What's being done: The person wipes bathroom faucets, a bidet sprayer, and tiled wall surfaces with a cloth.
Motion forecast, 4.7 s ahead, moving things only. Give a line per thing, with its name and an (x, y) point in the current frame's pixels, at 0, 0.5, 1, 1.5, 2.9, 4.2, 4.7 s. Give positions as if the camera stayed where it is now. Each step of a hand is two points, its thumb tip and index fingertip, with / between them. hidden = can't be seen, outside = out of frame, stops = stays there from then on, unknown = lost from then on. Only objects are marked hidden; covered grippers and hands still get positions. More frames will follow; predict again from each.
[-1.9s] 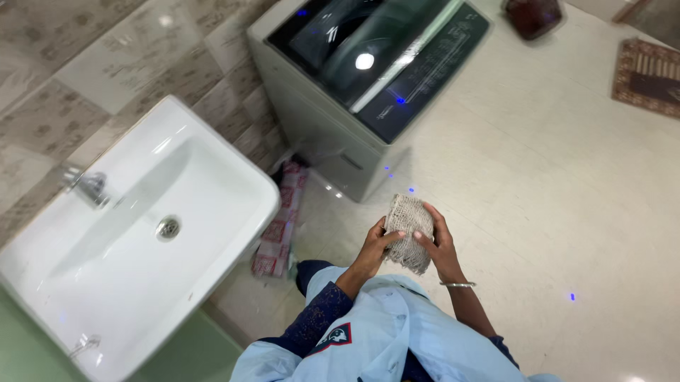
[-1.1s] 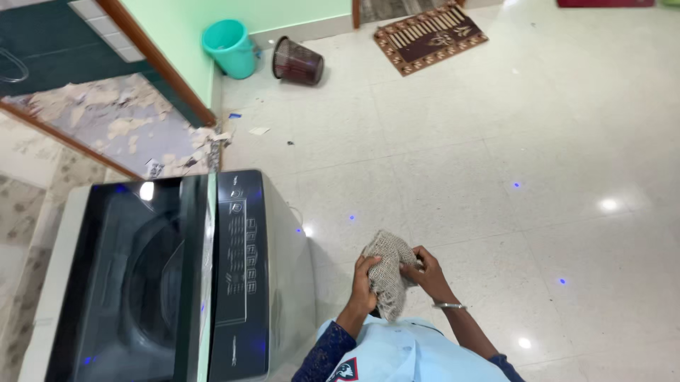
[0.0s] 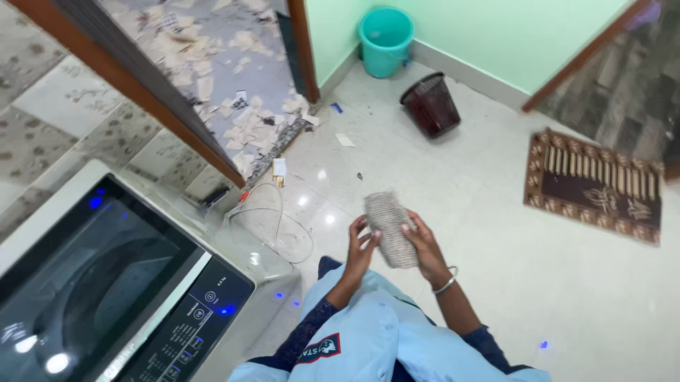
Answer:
beige woven cleaning cloth: (390, 229) (367, 172) (271, 105) outside outside outside outside
left hand: (379, 232)/(364, 216) (358, 174)/(358, 165) (272, 109)/(268, 102) outside outside outside outside
right hand: (403, 227)/(399, 209) (401, 161)/(399, 144) (290, 119)/(267, 75) outside/(233, 7) outside outside outside

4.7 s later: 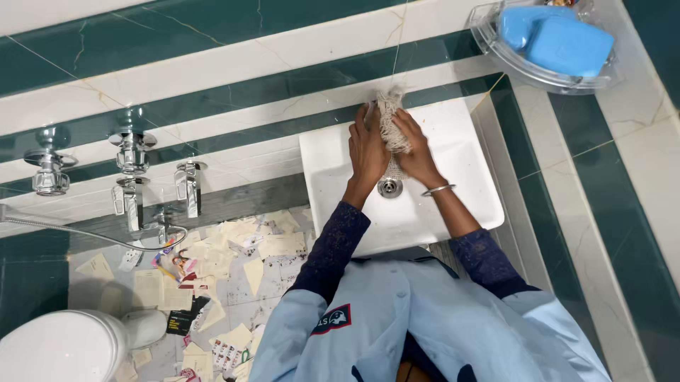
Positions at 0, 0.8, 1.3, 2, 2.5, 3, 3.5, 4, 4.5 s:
beige woven cleaning cloth: (391, 129) (394, 132) (394, 137) (388, 123) (393, 140) (394, 133) (397, 155) (394, 137) (403, 136)
left hand: (380, 146)/(373, 106) (390, 122)/(380, 106) (391, 166)/(385, 143) (382, 129)/(376, 108) (390, 168)/(385, 139) (385, 116)/(380, 106) (395, 173)/(392, 150) (384, 118)/(380, 111) (401, 120)/(400, 101)
right hand: (398, 143)/(400, 112) (394, 115)/(391, 118) (404, 158)/(398, 138) (394, 127)/(394, 103) (406, 159)/(398, 134) (394, 114)/(390, 103) (403, 165)/(402, 144) (395, 117)/(392, 111) (403, 130)/(397, 126)

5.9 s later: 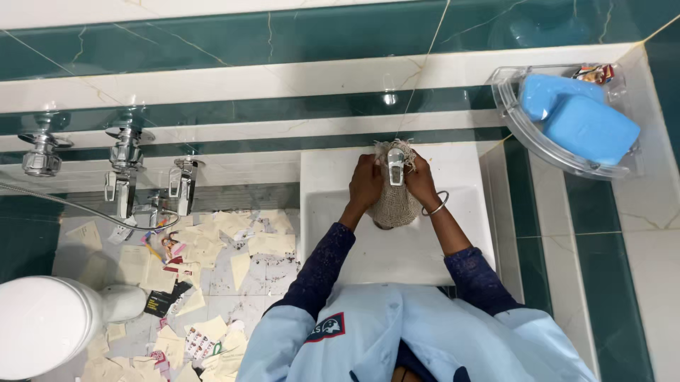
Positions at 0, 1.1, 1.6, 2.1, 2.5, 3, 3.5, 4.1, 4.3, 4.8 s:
left hand: (377, 166)/(378, 155) (367, 158)/(363, 149) (375, 171)/(380, 158) (376, 173)/(377, 175) (386, 142)/(387, 157) (384, 145)/(383, 160) (379, 173)/(384, 178) (370, 176)/(363, 166) (372, 174)/(377, 160) (376, 160)/(387, 153)
right hand: (402, 164)/(396, 152) (410, 164)/(422, 153) (404, 168)/(402, 160) (404, 170)/(396, 173) (405, 149)/(400, 160) (407, 156)/(399, 156) (406, 175)/(399, 179) (408, 183)/(412, 166) (405, 179)/(399, 163) (395, 166)/(391, 154)

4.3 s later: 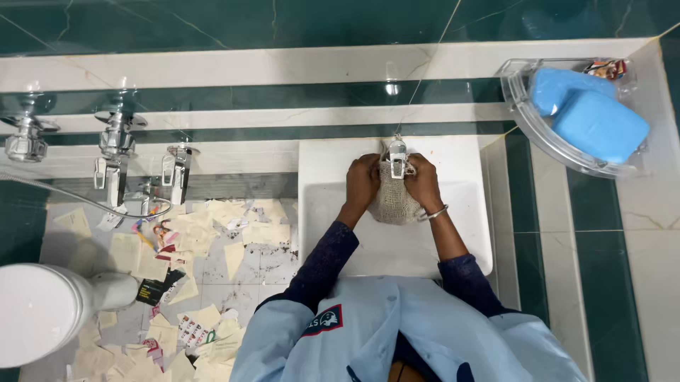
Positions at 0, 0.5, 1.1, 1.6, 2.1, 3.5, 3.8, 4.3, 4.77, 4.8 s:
beige woven cleaning cloth: (394, 195) (392, 186) (392, 196) (392, 202) (391, 194) (401, 174) (400, 167) (397, 190) (394, 215) (394, 217)
left hand: (375, 168)/(380, 155) (379, 155)/(390, 148) (377, 170)/(382, 157) (379, 177)/(387, 171) (377, 162)/(379, 156) (397, 157)/(398, 145) (396, 134)/(394, 132) (385, 153)/(381, 152) (384, 193)/(384, 191) (386, 196)/(389, 192)
right hand: (408, 174)/(402, 158) (397, 161)/(394, 149) (409, 177)/(402, 161) (408, 190)/(394, 170) (410, 181)/(401, 162) (414, 173)/(411, 145) (411, 147)/(404, 150) (412, 155)/(401, 160) (417, 193)/(412, 187) (419, 194)/(415, 187)

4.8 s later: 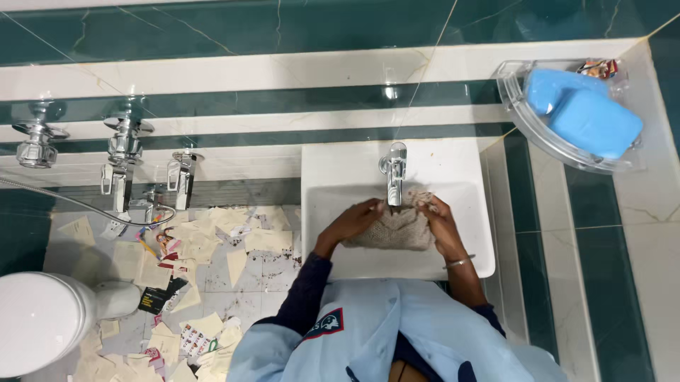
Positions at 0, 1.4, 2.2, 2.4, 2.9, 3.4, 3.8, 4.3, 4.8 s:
beige woven cleaning cloth: (393, 227) (394, 171) (391, 203) (392, 207) (391, 191) (391, 194) (393, 198) (390, 213) (387, 209)
left hand: (385, 207)/(388, 202) (394, 143)/(389, 133) (384, 205)/(385, 188) (386, 206)/(386, 188) (377, 165)/(379, 155) (375, 164)/(378, 155) (376, 173)/(373, 160) (374, 193)/(367, 181) (380, 195)/(374, 184)
right hand: (418, 203)/(413, 196) (401, 147)/(399, 141) (395, 209)/(395, 187) (400, 207)/(401, 186) (402, 173)/(408, 159) (404, 167)/(402, 154) (406, 173)/(404, 169) (401, 196)/(394, 192) (388, 192)/(384, 189)

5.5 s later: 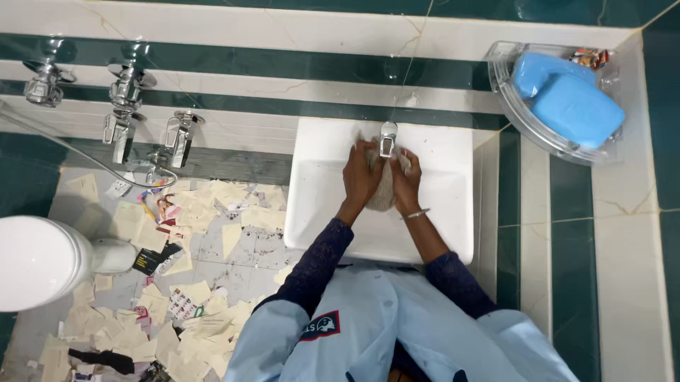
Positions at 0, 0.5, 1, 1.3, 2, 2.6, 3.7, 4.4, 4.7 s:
beige woven cleaning cloth: (381, 183) (376, 196) (320, 228) (253, 248) (204, 245) (167, 179) (156, 152) (154, 152) (166, 152)
left hand: (382, 158)/(372, 144) (378, 181)/(366, 172) (316, 219)/(300, 210) (244, 240)/(226, 235) (166, 249)/(157, 242) (132, 181)/(136, 169) (158, 156)/(152, 132) (154, 166)/(147, 143) (156, 155)/(153, 136)
right hand: (394, 153)/(399, 146) (385, 178)/(397, 168) (326, 212)/(334, 197) (254, 230)/(261, 217) (217, 222)/(227, 208) (207, 178)/(184, 167) (162, 152)/(178, 142) (154, 161)/(171, 149) (171, 154)/(189, 152)

